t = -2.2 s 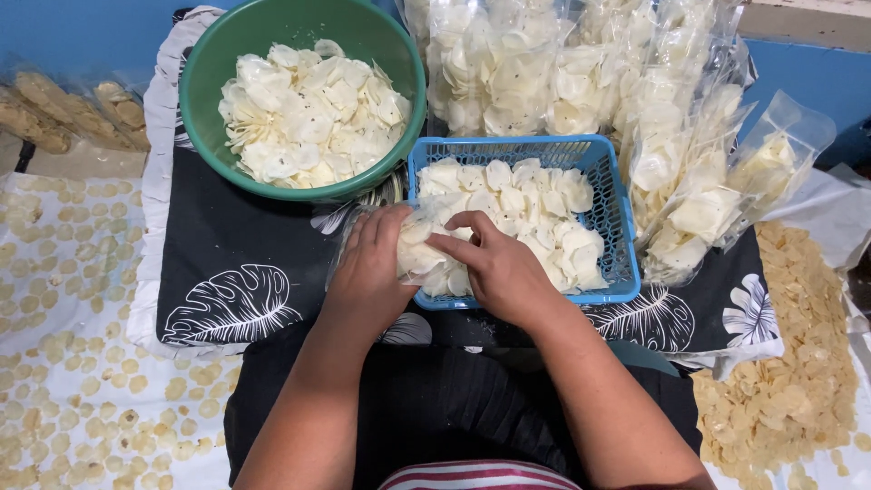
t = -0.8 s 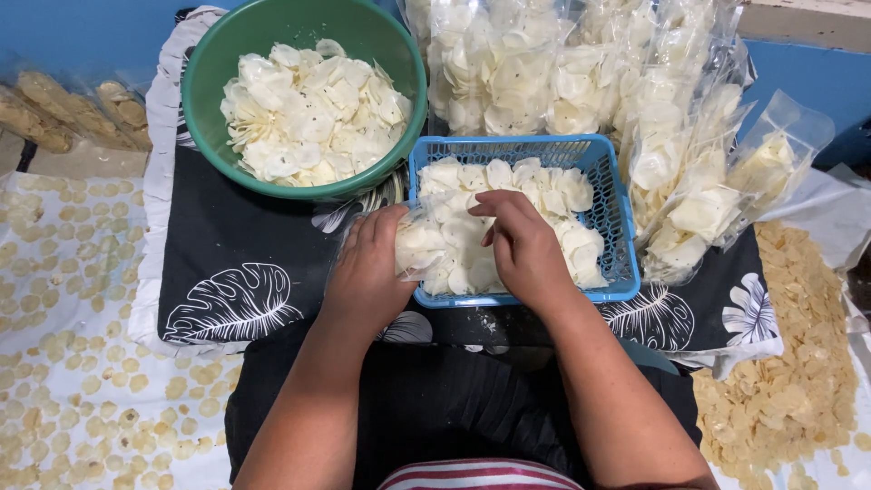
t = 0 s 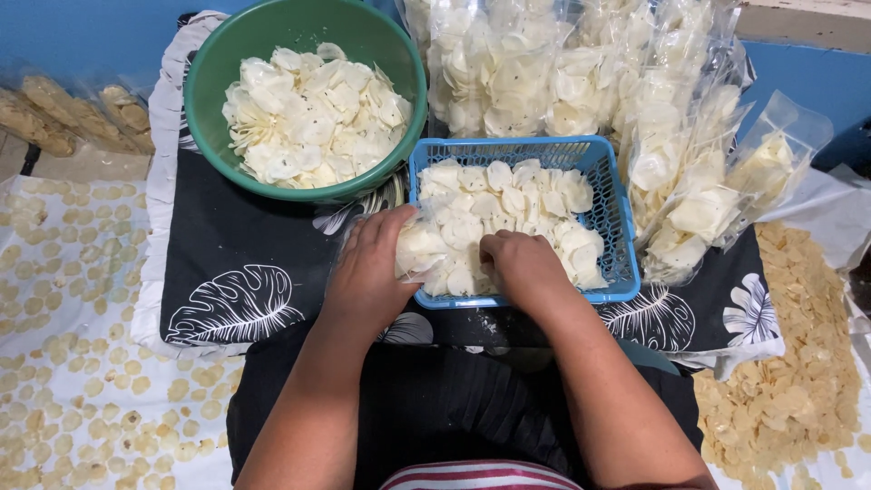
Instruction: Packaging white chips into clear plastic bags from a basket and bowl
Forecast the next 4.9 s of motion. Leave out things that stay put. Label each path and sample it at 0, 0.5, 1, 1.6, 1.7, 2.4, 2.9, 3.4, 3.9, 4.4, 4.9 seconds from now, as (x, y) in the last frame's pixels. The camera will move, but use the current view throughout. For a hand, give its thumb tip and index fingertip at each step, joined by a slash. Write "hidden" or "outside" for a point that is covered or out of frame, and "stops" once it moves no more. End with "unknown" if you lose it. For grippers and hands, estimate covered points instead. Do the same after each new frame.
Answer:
left hand: (426, 275)/(412, 209) (421, 275)/(412, 209) (412, 280)/(413, 213) (417, 280)/(411, 211) (416, 279)/(411, 210) (418, 281)/(410, 211) (409, 285)/(417, 218) stops
right hand: (490, 268)/(486, 262) (474, 226)/(471, 226) (440, 259)/(435, 249) (495, 249)/(484, 233) (490, 259)/(470, 245) (475, 223)/(477, 218) (435, 265)/(439, 258) (476, 234)/(487, 222) (488, 270)/(473, 264) (489, 250)/(491, 242) (429, 256)/(423, 252)

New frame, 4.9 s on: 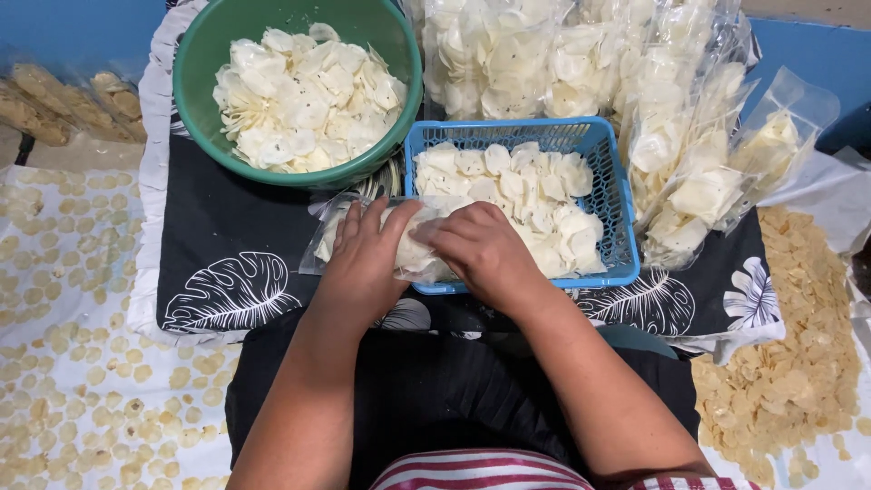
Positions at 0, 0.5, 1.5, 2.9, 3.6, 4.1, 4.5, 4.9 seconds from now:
left hand: (408, 275)/(414, 205) (408, 272)/(412, 204) (398, 273)/(404, 207) (415, 262)/(410, 193) (421, 261)/(410, 192) (423, 266)/(409, 199) stops
right hand: (428, 243)/(422, 239) (444, 238)/(457, 239) (521, 238)/(518, 230) (509, 237)/(523, 240) (512, 234)/(528, 239) (513, 234)/(531, 231) stops

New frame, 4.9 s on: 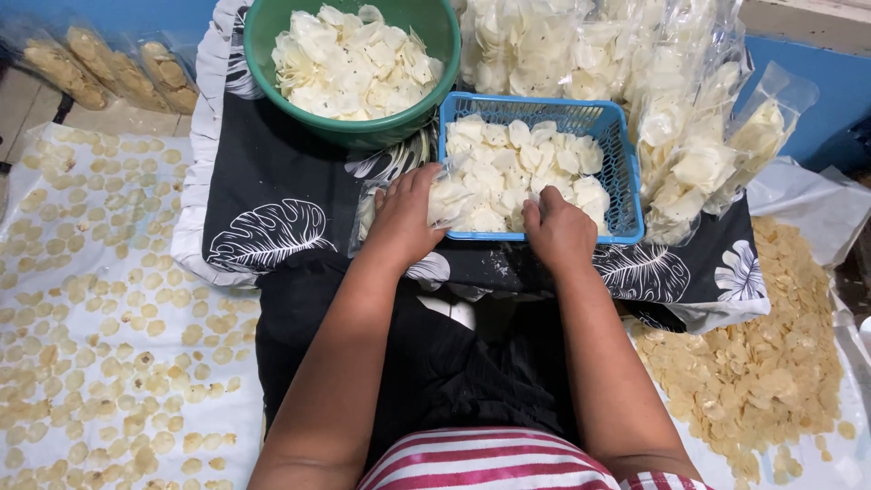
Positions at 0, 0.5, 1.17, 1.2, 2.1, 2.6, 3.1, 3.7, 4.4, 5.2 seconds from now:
left hand: (445, 230)/(436, 168) (445, 229)/(436, 169) (455, 221)/(433, 164) (457, 224)/(434, 165) (422, 228)/(402, 170) (442, 235)/(405, 175) (437, 237)/(410, 186) (445, 254)/(426, 185) (443, 229)/(408, 183) (441, 263)/(420, 185)
right hand: (528, 206)/(543, 210) (526, 207)/(543, 213) (527, 205)/(545, 214) (526, 205)/(545, 214) (532, 212)/(547, 217) (503, 199)/(518, 203) (523, 176)/(523, 179) (460, 221)/(458, 214) (490, 222)/(495, 217) (467, 217)/(456, 214)

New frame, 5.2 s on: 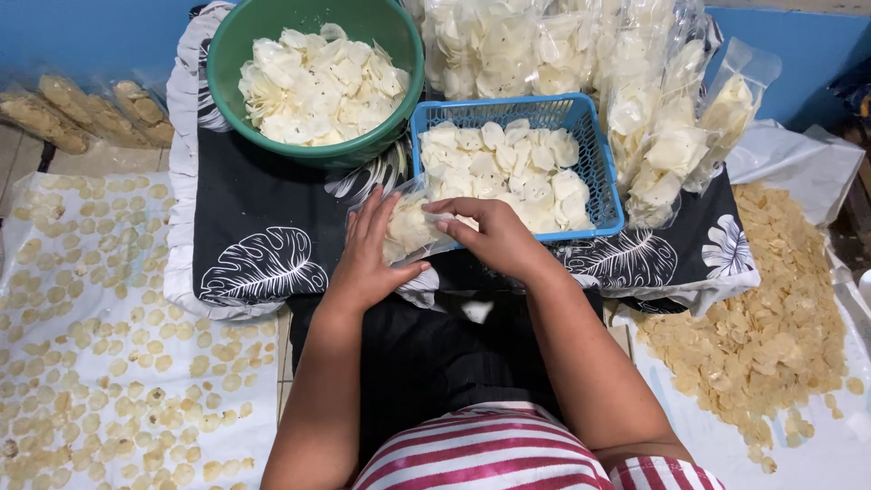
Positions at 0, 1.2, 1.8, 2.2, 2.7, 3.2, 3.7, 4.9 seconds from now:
clear plastic bag of white chips: (407, 225) (399, 204) (396, 207) (397, 204) stops
left hand: (429, 270)/(398, 195) (419, 227)/(377, 194) stops
right hand: (446, 223)/(436, 221) (491, 177)/(493, 190) (431, 181)/(424, 164) (431, 196)/(423, 175) (474, 184)/(478, 171) (471, 209)/(470, 205) (467, 208)/(468, 204) (470, 204)/(480, 206)

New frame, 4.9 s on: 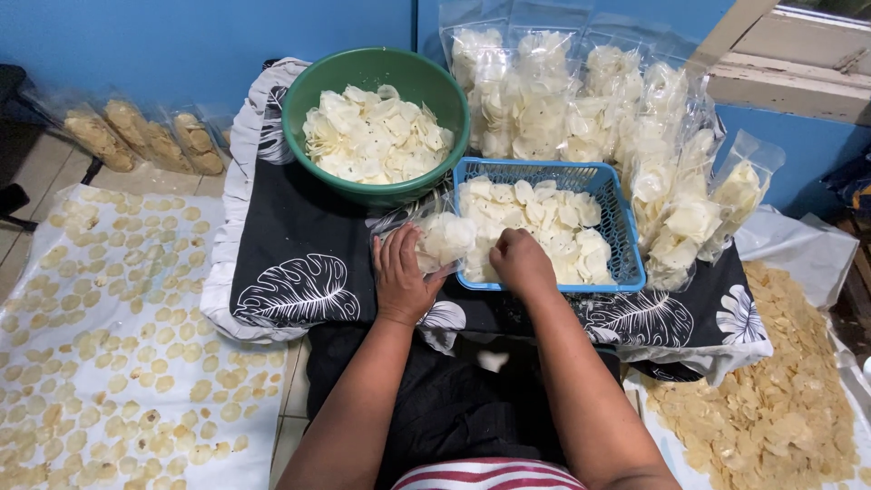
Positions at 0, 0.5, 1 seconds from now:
right hand: (492, 252)/(501, 255) (521, 214)/(526, 207) (472, 223)/(463, 213)

